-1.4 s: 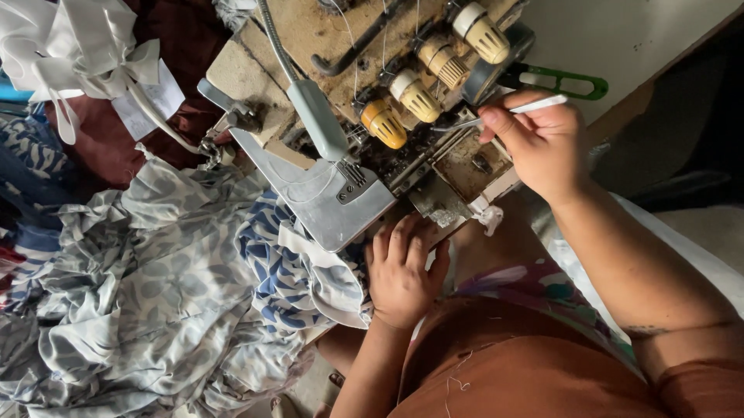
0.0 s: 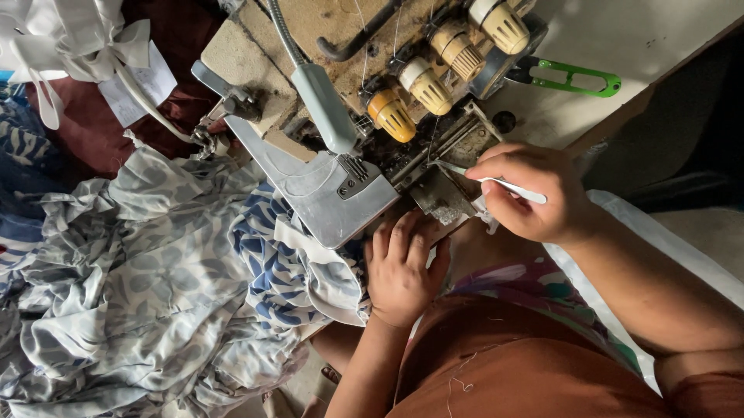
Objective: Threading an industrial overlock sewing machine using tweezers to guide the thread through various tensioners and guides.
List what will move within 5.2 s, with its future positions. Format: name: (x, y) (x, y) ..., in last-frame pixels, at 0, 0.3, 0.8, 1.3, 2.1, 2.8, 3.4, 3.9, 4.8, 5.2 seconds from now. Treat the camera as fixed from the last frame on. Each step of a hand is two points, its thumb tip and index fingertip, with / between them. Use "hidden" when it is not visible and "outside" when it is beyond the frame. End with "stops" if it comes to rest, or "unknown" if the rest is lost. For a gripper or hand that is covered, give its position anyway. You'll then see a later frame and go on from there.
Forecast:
metal tweezers: (491, 180) (485, 164) (478, 152) (480, 156) (484, 160) (478, 177) (464, 192) (450, 201) stops
right hand: (485, 181)/(470, 174) (485, 167)/(461, 169) (476, 154)/(456, 151) (475, 155)/(456, 152) (477, 158)/(458, 155) (462, 175)/(449, 163) (462, 185)/(444, 181) (452, 198)/(425, 191) (454, 204)/(429, 196) (458, 202)/(428, 195)

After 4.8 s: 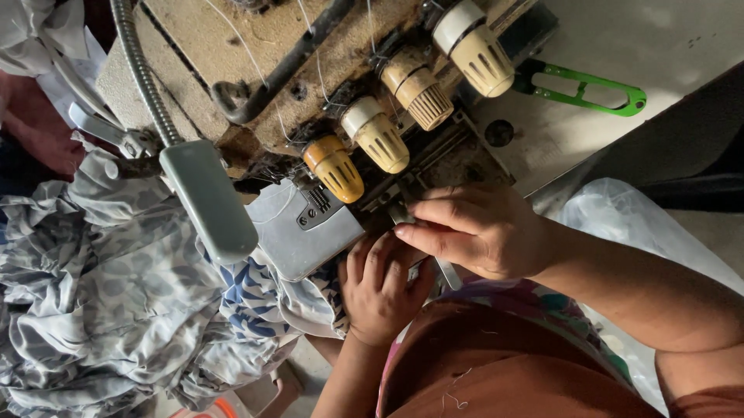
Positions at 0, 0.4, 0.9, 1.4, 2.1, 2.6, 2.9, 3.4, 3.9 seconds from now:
metal tweezers: (427, 240) (426, 240) (428, 237) (424, 235) (417, 245) (422, 273) (433, 256) (420, 227) (420, 229)
left hand: (426, 254)/(409, 244) (427, 254)/(411, 244) (433, 257)/(410, 244) (424, 254)/(411, 239) (423, 261)/(404, 242) (424, 268)/(402, 240) (432, 270)/(403, 247) (425, 255)/(406, 240) (424, 255)/(407, 240)
right hand: (427, 247)/(400, 233) (432, 246)/(400, 232) (432, 240)/(402, 226) (421, 237)/(399, 225) (410, 242)/(389, 234) (418, 271)/(392, 260) (438, 269)/(411, 260) (419, 240)/(398, 231) (414, 236)/(396, 227)

